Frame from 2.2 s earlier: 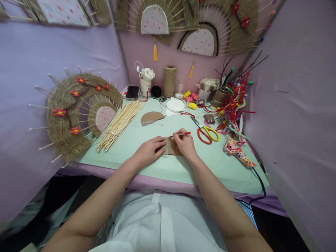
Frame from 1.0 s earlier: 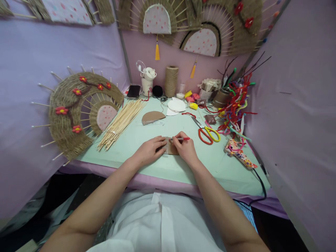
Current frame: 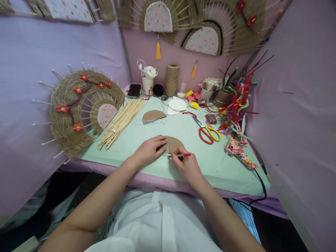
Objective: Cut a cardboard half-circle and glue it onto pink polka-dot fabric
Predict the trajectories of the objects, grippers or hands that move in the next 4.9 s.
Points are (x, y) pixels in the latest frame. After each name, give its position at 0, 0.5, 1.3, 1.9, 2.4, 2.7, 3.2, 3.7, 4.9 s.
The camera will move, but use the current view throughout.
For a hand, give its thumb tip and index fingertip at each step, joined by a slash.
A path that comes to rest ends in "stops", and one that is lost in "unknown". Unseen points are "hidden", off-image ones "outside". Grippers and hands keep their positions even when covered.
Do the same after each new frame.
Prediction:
red pen: (180, 155) (188, 154) (187, 155) (190, 142) (190, 143) (190, 145) (184, 149) stops
left hand: (166, 148)/(169, 141) (164, 145)/(168, 138) (168, 151)/(163, 128) (170, 161)/(169, 131) (161, 149)/(166, 130) (162, 149)/(166, 132) (163, 151)/(166, 132) (162, 151)/(167, 134) (162, 151)/(167, 134)
right hand: (174, 153)/(176, 158) (182, 151)/(178, 147) (182, 151)/(178, 148) (180, 141)/(181, 136) (178, 138)/(183, 135) (179, 144)/(181, 140) (176, 150)/(177, 143) stops

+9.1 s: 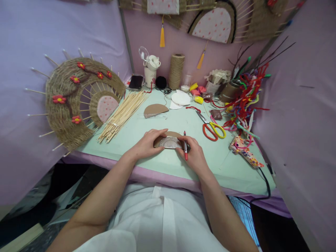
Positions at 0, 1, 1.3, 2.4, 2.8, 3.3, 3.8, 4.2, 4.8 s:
left hand: (164, 147)/(170, 129) (163, 146)/(170, 131) (163, 146)/(170, 131) (162, 144)/(169, 132) (162, 144)/(170, 138) (162, 145)/(169, 142) (164, 145)/(170, 142) (164, 146)/(170, 143) (163, 146)/(169, 145)

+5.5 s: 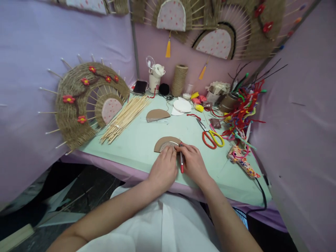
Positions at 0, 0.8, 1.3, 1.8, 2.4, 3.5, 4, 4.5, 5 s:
red pen: (182, 159) (206, 150) (193, 141) (163, 138) (161, 138) (166, 133) (173, 132) (181, 134) (189, 141)
left hand: (174, 163)/(177, 149) (179, 164)/(176, 149) stops
right hand: (183, 156)/(174, 148) (199, 145)/(200, 143) (186, 137)/(183, 140) (156, 140)/(160, 141) (156, 141)/(159, 142) (161, 135)/(164, 137) (166, 134)/(170, 135) (174, 134)/(178, 136) (183, 140)/(186, 143)

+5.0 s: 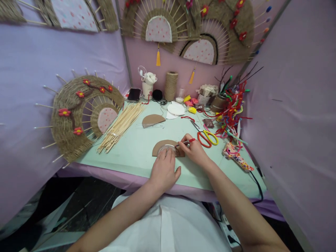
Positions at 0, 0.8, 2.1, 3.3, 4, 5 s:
red pen: (185, 142) (191, 158) (188, 160) (191, 161) (192, 165) (193, 125)
clear plastic protractor: (167, 149) (169, 150) (168, 150) (173, 161) (174, 161) (184, 123)
left hand: (179, 165)/(174, 150) (179, 166)/(175, 151) (179, 167)/(174, 152) (172, 166)/(166, 157) (172, 165)/(166, 157) (167, 161)/(163, 151)
right hand: (179, 142)/(182, 145) (185, 155)/(188, 159) (183, 159)/(181, 151) (184, 159)/(184, 152) (183, 162)/(185, 157) (189, 123)/(191, 121)

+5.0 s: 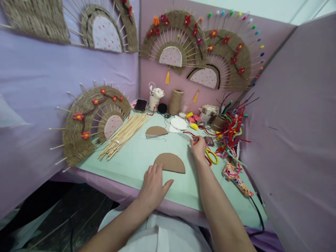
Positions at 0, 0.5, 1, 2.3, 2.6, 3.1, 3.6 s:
red pen: (195, 141) (191, 141) (184, 133) (195, 133) (182, 138) (186, 138) (182, 135)
clear plastic protractor: (186, 138) (185, 137) (178, 133) hidden hidden hidden hidden
brown cardboard half-circle: (170, 163) (170, 163) (170, 163) (170, 163) (171, 161) (174, 155) (174, 155)
clear plastic ruler: (155, 137) (153, 137) (162, 138) hidden hidden hidden hidden
left hand: (168, 176)/(165, 165) (145, 139)/(147, 136) (157, 129)/(157, 131) (176, 153)/(176, 144) (164, 167)/(172, 153) (166, 161)/(176, 147) (172, 161)/(174, 142)
right hand: (192, 139)/(194, 137) (190, 138)/(190, 136) (181, 138)/(186, 131) (190, 131)/(192, 133) (178, 137)/(178, 137) (188, 140)/(187, 134) (187, 141)/(188, 136)

